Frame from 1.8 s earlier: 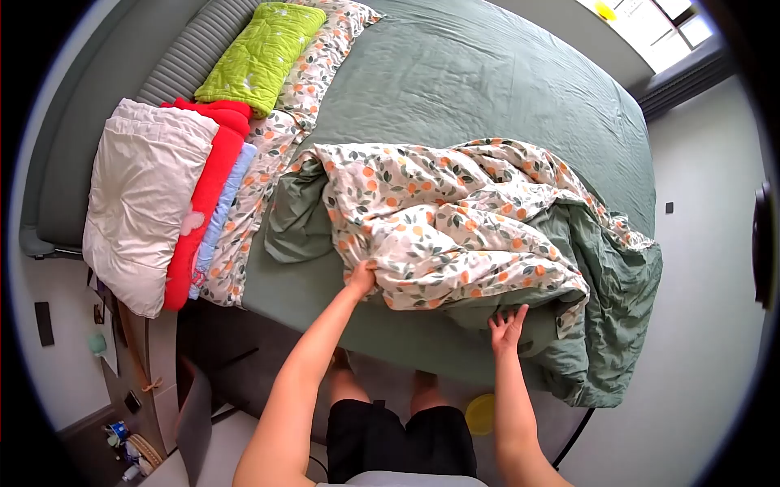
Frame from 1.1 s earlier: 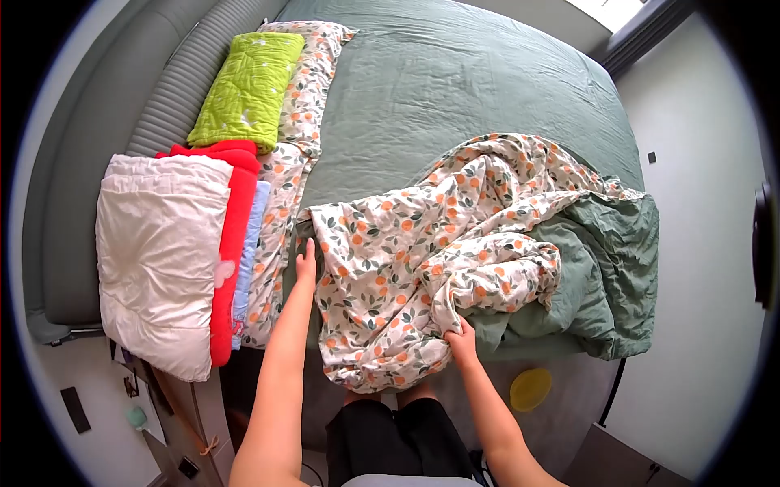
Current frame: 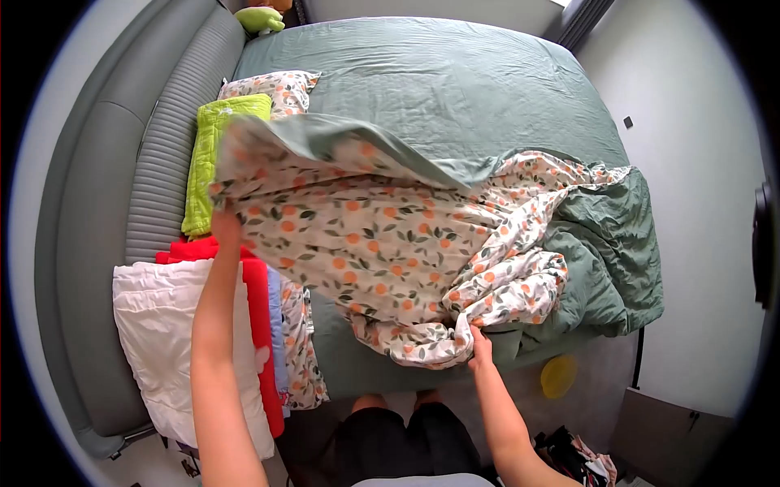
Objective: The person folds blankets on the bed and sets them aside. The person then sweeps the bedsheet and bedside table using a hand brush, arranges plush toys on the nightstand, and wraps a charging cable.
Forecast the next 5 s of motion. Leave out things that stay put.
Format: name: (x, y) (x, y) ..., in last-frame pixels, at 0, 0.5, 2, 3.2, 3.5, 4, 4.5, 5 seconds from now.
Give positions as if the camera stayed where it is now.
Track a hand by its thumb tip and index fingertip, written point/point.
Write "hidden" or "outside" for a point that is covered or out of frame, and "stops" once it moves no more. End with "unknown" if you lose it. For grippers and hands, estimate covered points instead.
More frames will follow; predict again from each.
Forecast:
green duvet with orange-print lining: (451, 243) (430, 241) (444, 265) (442, 222) (429, 246) (435, 288) (438, 308) (432, 307)
left hand: (238, 200)/(236, 204) (350, 333)/(361, 308) (339, 269)/(311, 252) (320, 299)/(294, 281) (312, 376)/(286, 358) (288, 369)/(274, 364) (274, 396)/(272, 391) (293, 393)/(283, 380)
right hand: (472, 324)/(472, 324) (467, 340)/(462, 337) (455, 290)/(463, 296) (432, 275)/(440, 258) (412, 342)/(412, 327) (322, 368)/(317, 353) (321, 387)/(337, 372) (332, 393)/(336, 382)

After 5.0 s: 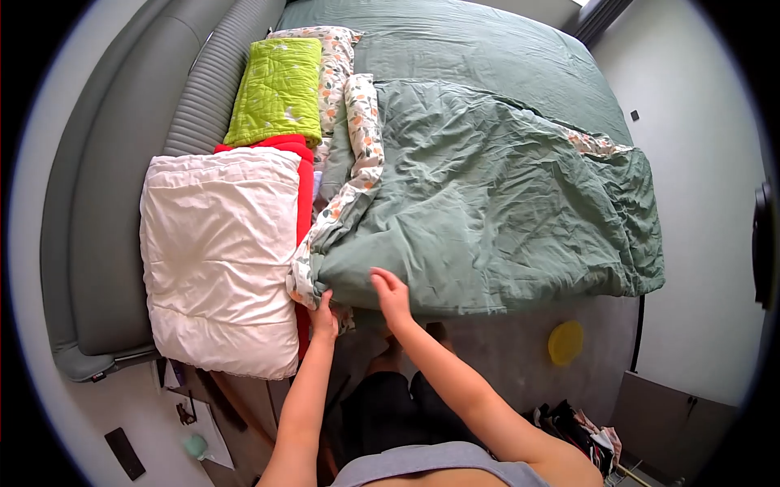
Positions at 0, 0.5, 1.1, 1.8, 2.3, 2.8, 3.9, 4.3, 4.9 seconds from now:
green duvet with orange-print lining: (475, 201) (499, 200) (519, 111) (505, 197) (514, 203) (566, 225) (580, 195) (573, 191) (582, 181)
left hand: (329, 293)/(318, 282) (314, 316)/(304, 309) (273, 149)/(286, 120) (337, 228)/(333, 216) (307, 305)/(295, 300) (531, 303)/(535, 282) (586, 221)/(587, 218) (587, 210)/(588, 208) (591, 190)/(588, 180)
right hand: (377, 282)/(381, 273) (474, 301)/(474, 301) (620, 215)/(621, 208) (542, 241)/(545, 238) (475, 315)/(475, 311) (576, 307)/(573, 306) (615, 226)/(613, 225) (599, 170)/(599, 158) (620, 144)/(624, 135)

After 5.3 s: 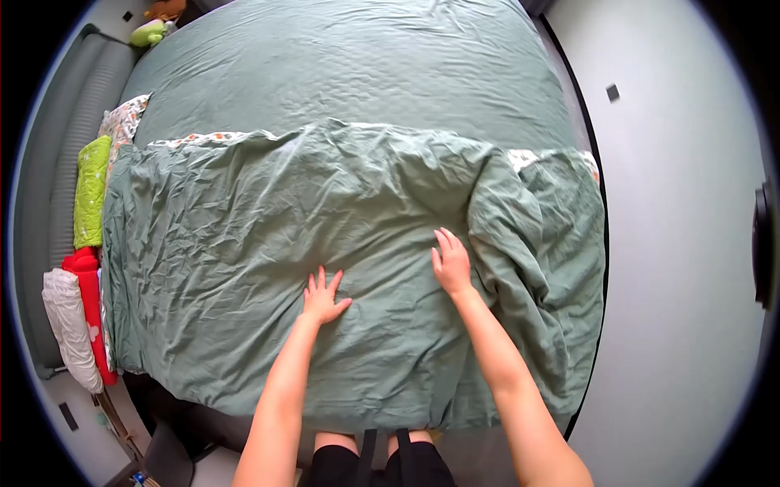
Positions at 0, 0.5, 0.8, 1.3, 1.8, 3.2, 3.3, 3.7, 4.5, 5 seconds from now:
green duvet with orange-print lining: (360, 268) (408, 315) (445, 324) (481, 273) (496, 265) (429, 326) (403, 333) (380, 335) (551, 348) (407, 298)
left hand: (350, 303)/(340, 272) (389, 381)/(389, 359) (426, 367)/(432, 353) (521, 305)/(508, 279) (521, 303)/(509, 281) (411, 405)/(406, 391) (365, 416)/(350, 406) (352, 420)/(359, 416) outside/(397, 472) (400, 434)/(399, 427)
right hand: (435, 256)/(440, 236) (487, 385)/(502, 373) (550, 364)/(556, 357) (593, 216)/(603, 214) (611, 203)/(616, 205) (568, 390)/(557, 386) (570, 384)/(558, 377) (581, 392)/(571, 388) (675, 373)/(675, 359) (622, 361)/(617, 356)

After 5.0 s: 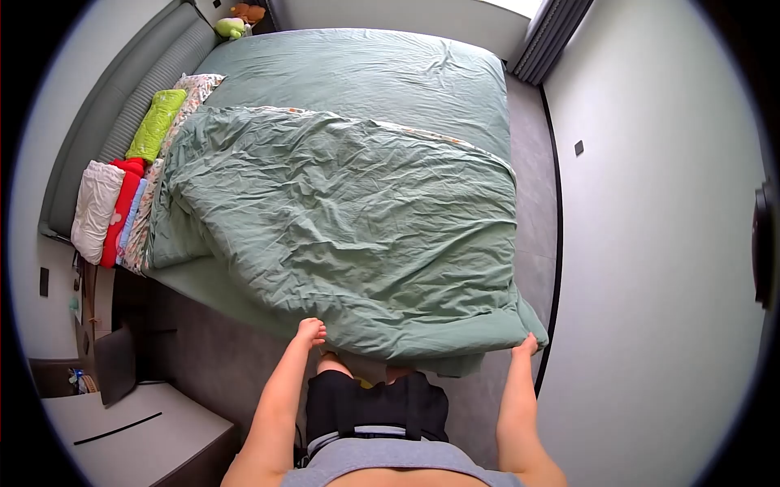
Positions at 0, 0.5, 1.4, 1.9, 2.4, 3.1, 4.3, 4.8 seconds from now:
green duvet with orange-print lining: (353, 225) (280, 208) (269, 216) (289, 195) (272, 212) (222, 209) (268, 210) (281, 189)
left hand: (321, 322)/(322, 321) (237, 282)/(244, 281) (223, 267)/(234, 274) (198, 213)/(209, 208) (255, 266)/(267, 270) (171, 235)/(180, 239) (246, 224)/(246, 225) (296, 148)/(302, 142)
right hand: (531, 329)/(530, 329) (271, 231)/(263, 208) (350, 302)/(366, 295) (430, 255)/(435, 245) (335, 305)/(340, 296) (229, 284)/(235, 266) (240, 290)/(246, 283) (322, 246)/(323, 244)

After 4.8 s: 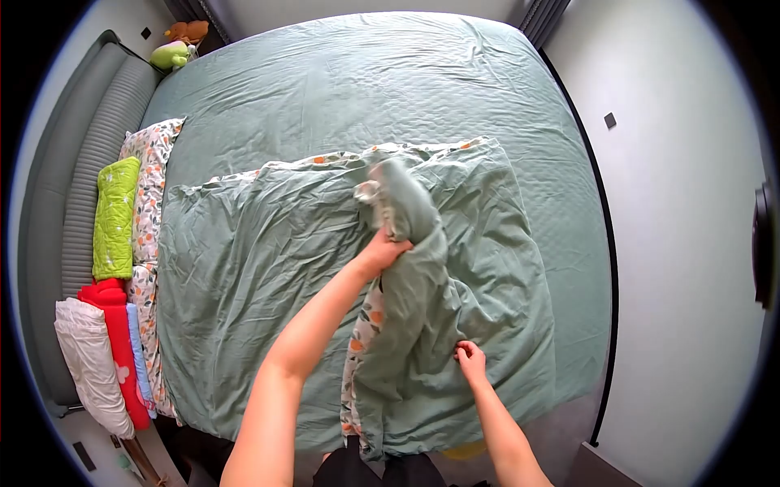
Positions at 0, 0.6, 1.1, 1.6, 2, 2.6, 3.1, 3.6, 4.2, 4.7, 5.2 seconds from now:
green duvet with orange-print lining: (372, 292) (373, 289) (347, 343) (330, 362) (291, 357) (241, 358) (265, 379) (413, 363) (418, 349) (417, 351) (413, 360)
left hand: (403, 240)/(400, 222) (322, 296)/(312, 293) (381, 413)/(381, 381) (331, 433)/(323, 418) (285, 432)/(277, 424) (185, 417)/(196, 415) (151, 394)/(157, 385) (479, 469)/(496, 454) (339, 438)/(329, 427) (334, 450)/(320, 439) (339, 453)/(329, 435)
right hand: (459, 348)/(457, 345) (445, 365)/(447, 357) (443, 425)/(445, 422) (424, 452)/(434, 449) (399, 455)/(413, 448) (269, 442)/(269, 432) (283, 452)/(286, 443) (487, 460)/(489, 455) (497, 412)/(515, 416) (513, 417)/(533, 417) (504, 420)/(493, 413)

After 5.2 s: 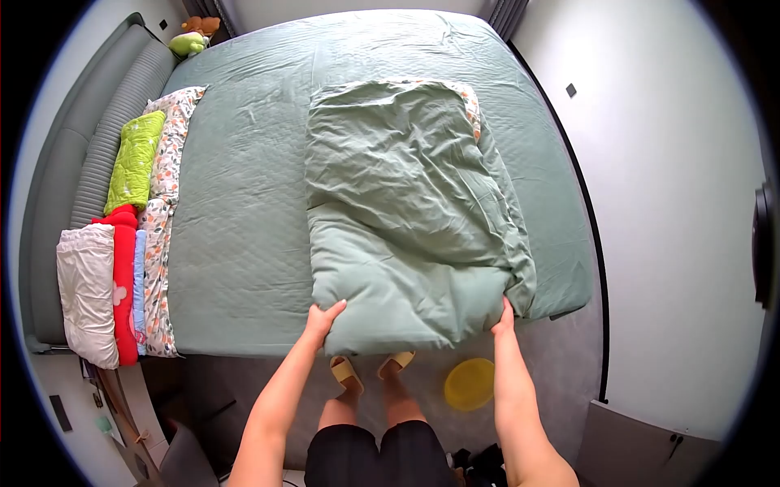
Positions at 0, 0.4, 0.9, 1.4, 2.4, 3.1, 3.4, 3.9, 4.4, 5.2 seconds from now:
green duvet with orange-print lining: (408, 219) (379, 264) (352, 288) (377, 180) (378, 199) (312, 240) (310, 244) (309, 257) (435, 252) (561, 198)
left hand: (342, 304)/(332, 299) (268, 357)/(261, 348) (199, 318)/(215, 312) (331, 201)/(312, 179) (324, 245)/(323, 251) (275, 310)/(274, 316) (284, 311)/(280, 317) (267, 313)/(261, 311) (363, 252)/(354, 245) (540, 265)/(526, 246)
right hand: (504, 292)/(492, 291) (489, 364)/(487, 363) (518, 354)/(505, 338) (419, 200)/(430, 174) (462, 233)/(465, 250) (390, 212)/(405, 208) (370, 216)/(365, 231) (379, 256)/(369, 269) (516, 284)/(498, 286) (567, 235)/(578, 223)

